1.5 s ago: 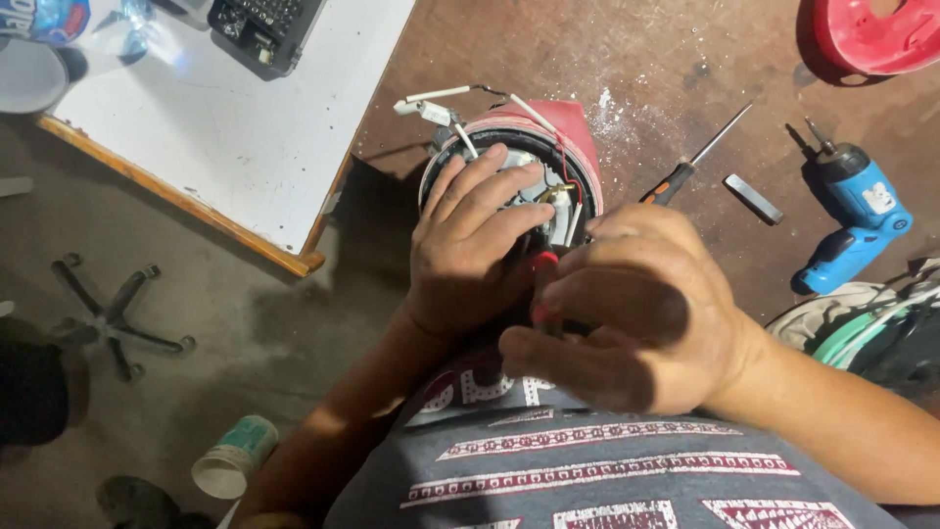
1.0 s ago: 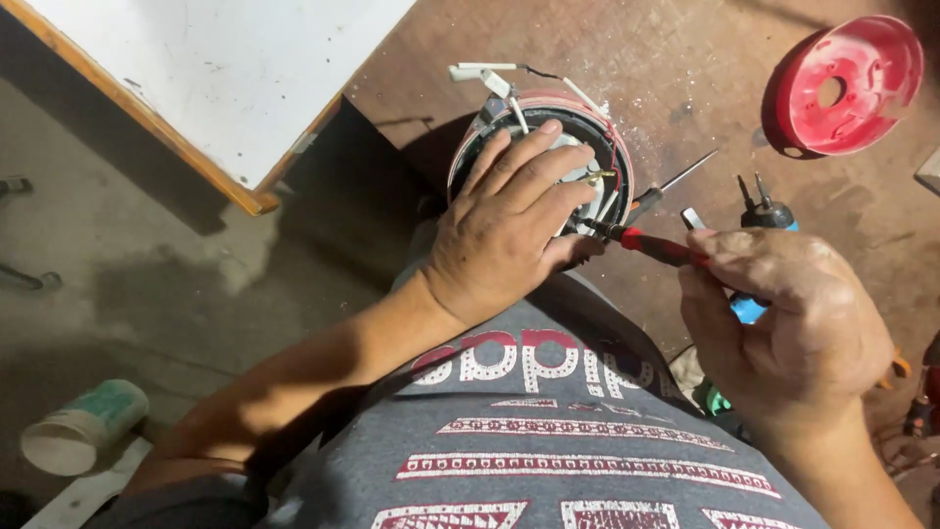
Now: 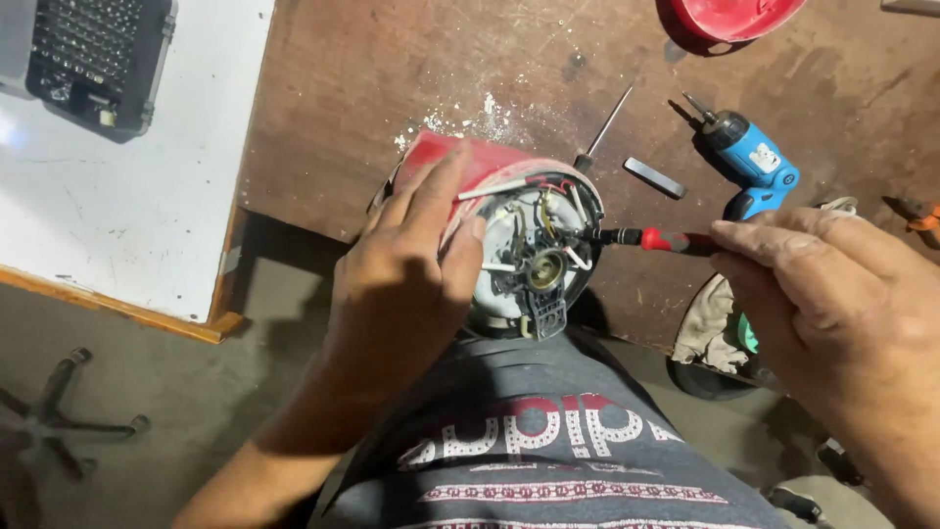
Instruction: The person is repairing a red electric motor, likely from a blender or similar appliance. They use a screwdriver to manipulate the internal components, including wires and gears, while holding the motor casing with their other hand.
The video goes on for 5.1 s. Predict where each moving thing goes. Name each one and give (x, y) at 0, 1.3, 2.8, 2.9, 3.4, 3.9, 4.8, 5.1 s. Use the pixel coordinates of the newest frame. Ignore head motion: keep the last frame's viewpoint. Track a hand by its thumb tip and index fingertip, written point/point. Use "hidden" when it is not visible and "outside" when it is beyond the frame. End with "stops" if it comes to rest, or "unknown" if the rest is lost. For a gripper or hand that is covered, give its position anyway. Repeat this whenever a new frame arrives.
red electric kettle with exposed wiring: (502, 228) (469, 202) (442, 200) (442, 199) (439, 208) stops
red and grey screwdriver: (690, 244) (653, 325) (618, 301) (617, 304) (611, 312) (611, 298) (617, 304) (617, 288)
left hand: (469, 225)/(460, 152) (530, 272)/(579, 200) (498, 253)/(544, 197) (497, 254)/(543, 195) (489, 258)/(543, 198) (481, 248)/(538, 187) stops
right hand: (721, 246)/(720, 225) (648, 345)/(653, 312) (593, 305)/(625, 309) (595, 303)/(618, 292) (591, 297)/(588, 343) (599, 300)/(612, 273) (604, 293)/(623, 320) (619, 283)/(627, 302)

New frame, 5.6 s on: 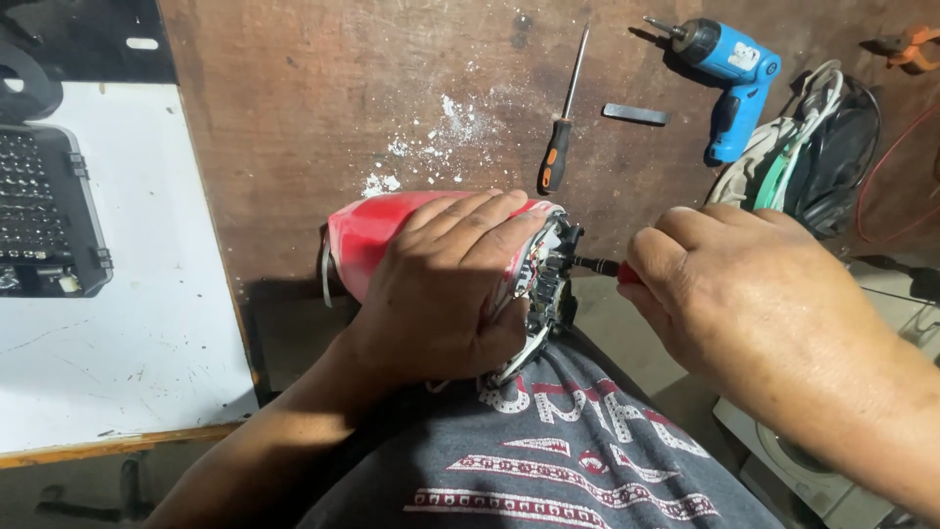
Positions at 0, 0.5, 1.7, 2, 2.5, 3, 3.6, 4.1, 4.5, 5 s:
red electric kettle with exposed wiring: (455, 275) (456, 272) (458, 268) (465, 268) (468, 269) (464, 262) (464, 277) (466, 279) (467, 287) (476, 267)
red and grey screwdriver: (649, 276) (650, 268) (668, 256) (673, 246) (678, 247) (677, 234) (676, 243) (672, 253) (668, 251) (666, 242)
left hand: (510, 302)/(544, 212) (513, 296)/(537, 206) (503, 294)/(536, 201) (509, 294)/(541, 201) (511, 290)/(541, 199) (511, 270)/(535, 192) (515, 288)/(532, 202) (508, 297)/(526, 207) (508, 310)/(516, 210) (505, 292)/(525, 204)
right hand: (622, 285)/(667, 279) (624, 270)/(672, 265) (762, 205)/(737, 201) (701, 265)/(731, 214) (713, 266)/(729, 218) (728, 216)/(743, 180) (698, 281)/(727, 210) (711, 277)/(721, 251) (714, 275)/(713, 256) (725, 274)/(707, 266)

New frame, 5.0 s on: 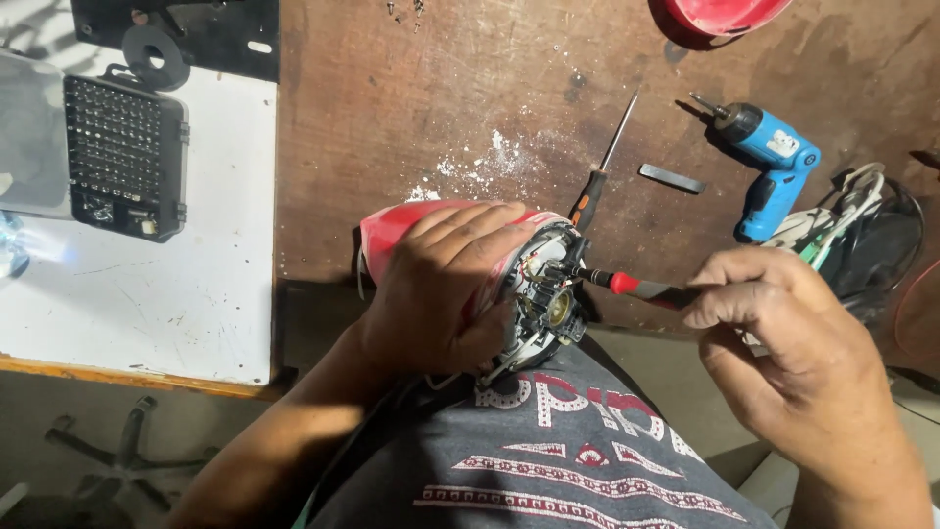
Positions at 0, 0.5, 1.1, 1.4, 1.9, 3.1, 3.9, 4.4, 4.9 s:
red electric kettle with exposed wiring: (482, 276) (497, 235) (519, 208) (546, 190) (542, 235) (542, 256) (550, 232) (555, 226) (554, 217)
red and grey screwdriver: (661, 292) (668, 224) (756, 115) (725, 122) (643, 124) (763, 326) (730, 297) (717, 276) (720, 287)
left hand: (502, 304)/(535, 231) (518, 242)/(523, 164) (564, 210)/(566, 141) (574, 223)/(589, 154) (560, 272)/(560, 189) (623, 257)/(650, 205) (614, 203)/(642, 142) (587, 196)/(619, 138) (587, 198)/(614, 137)
right hand: (713, 333)/(694, 320) (723, 258)/(713, 245) (822, 132)/(830, 133) (767, 135)/(770, 114) (669, 137)/(667, 124) (825, 347)/(823, 325) (773, 321)/(774, 296) (757, 298)/(774, 277) (752, 324)/(756, 306)

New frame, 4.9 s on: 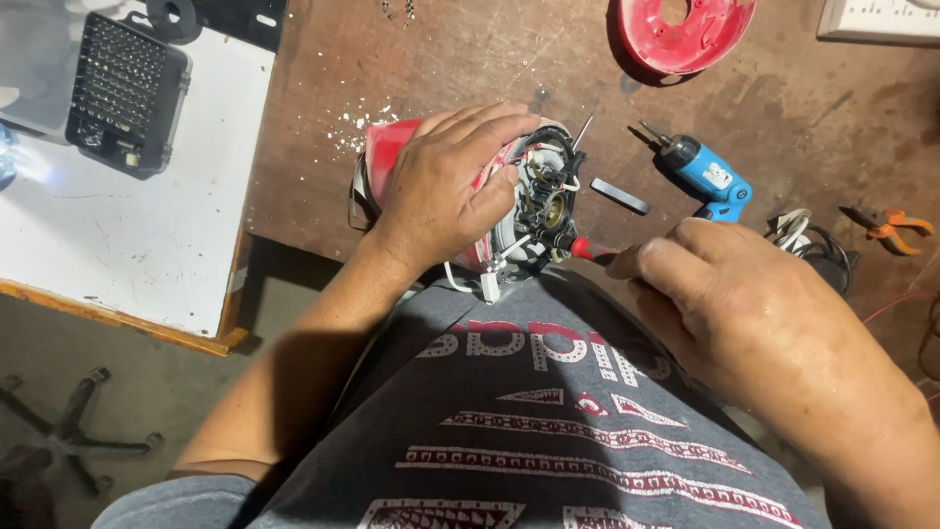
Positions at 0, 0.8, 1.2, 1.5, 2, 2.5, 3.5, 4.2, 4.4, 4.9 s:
red electric kettle with exposed wiring: (479, 187) (478, 188) (474, 189) (474, 188) (465, 195) (478, 197) (459, 201) stops
red and grey screwdriver: (605, 257) (604, 254) (582, 260) (590, 253) (586, 259) (609, 275) (576, 296) stops
left hand: (508, 173)/(536, 124) (509, 174)/(536, 122) (505, 174)/(533, 122) (512, 174)/(536, 121) (510, 175)/(535, 124) (499, 181)/(527, 132) (480, 196)/(507, 147) stops
right hand: (627, 292)/(633, 278) (599, 269)/(624, 285) (602, 293)/(590, 246) (579, 259)/(628, 313) (595, 234)/(602, 200) (644, 279)/(662, 254) (599, 318)/(630, 322) (590, 333)/(598, 319) (604, 311)/(643, 326) (598, 320)/(634, 332)

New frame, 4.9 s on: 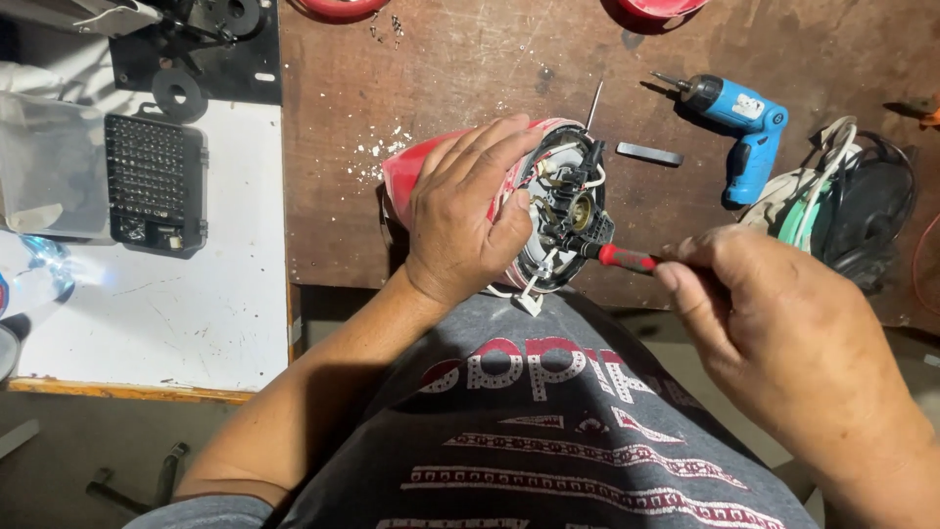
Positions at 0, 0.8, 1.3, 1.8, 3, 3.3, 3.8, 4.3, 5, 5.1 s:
red and grey screwdriver: (639, 262) (638, 258) (642, 251) (640, 251) (657, 250) (652, 256) (644, 252) (659, 240) (731, 218) (751, 184)
right hand: (671, 283)/(712, 286) (673, 278)/(666, 206) (684, 293)/(677, 226) (689, 295)/(674, 247) (693, 242)/(690, 267) (680, 268)/(721, 296) (688, 296)/(679, 246) (658, 303)/(706, 178) (776, 235)/(796, 211) (806, 208)/(832, 170)

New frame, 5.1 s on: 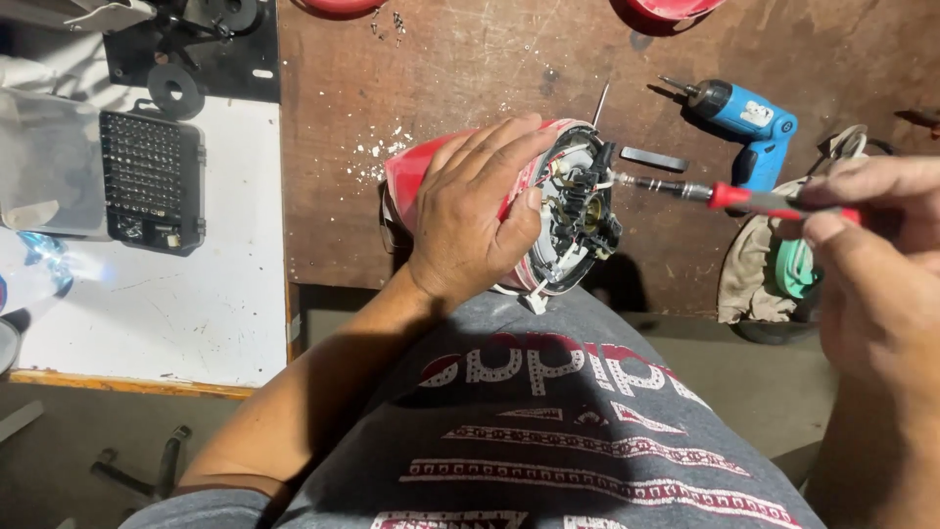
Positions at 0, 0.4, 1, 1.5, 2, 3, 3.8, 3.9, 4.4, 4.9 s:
red electric kettle with exposed wiring: (507, 201) (509, 204) (504, 206) (511, 209) (513, 206) (500, 203) (498, 196) (497, 194) (518, 211) (519, 220)
red and grey screwdriver: (764, 204) (608, 61) (634, 60) (634, 60) (634, 60) (634, 60) (634, 60) (634, 60) (625, 42) (733, 218)
left hand: (533, 191)/(550, 133) (512, 199)/(530, 149) (503, 201)/(522, 149) (520, 208)/(533, 151) (532, 204)/(547, 145) (545, 185)/(562, 127) (542, 173)/(556, 111) (538, 171)/(553, 107) (542, 180)/(545, 127) (534, 184)/(543, 128)
right hand: (819, 229)/(848, 193) (622, 102)/(624, 87) (563, 266)/(592, 206) (578, 260)/(601, 213) (581, 259)/(601, 208) (573, 289)/(574, 238) (665, 140)/(666, 132) (644, 114)/(657, 101) (630, 63)/(646, 53) (750, 222)/(768, 193)

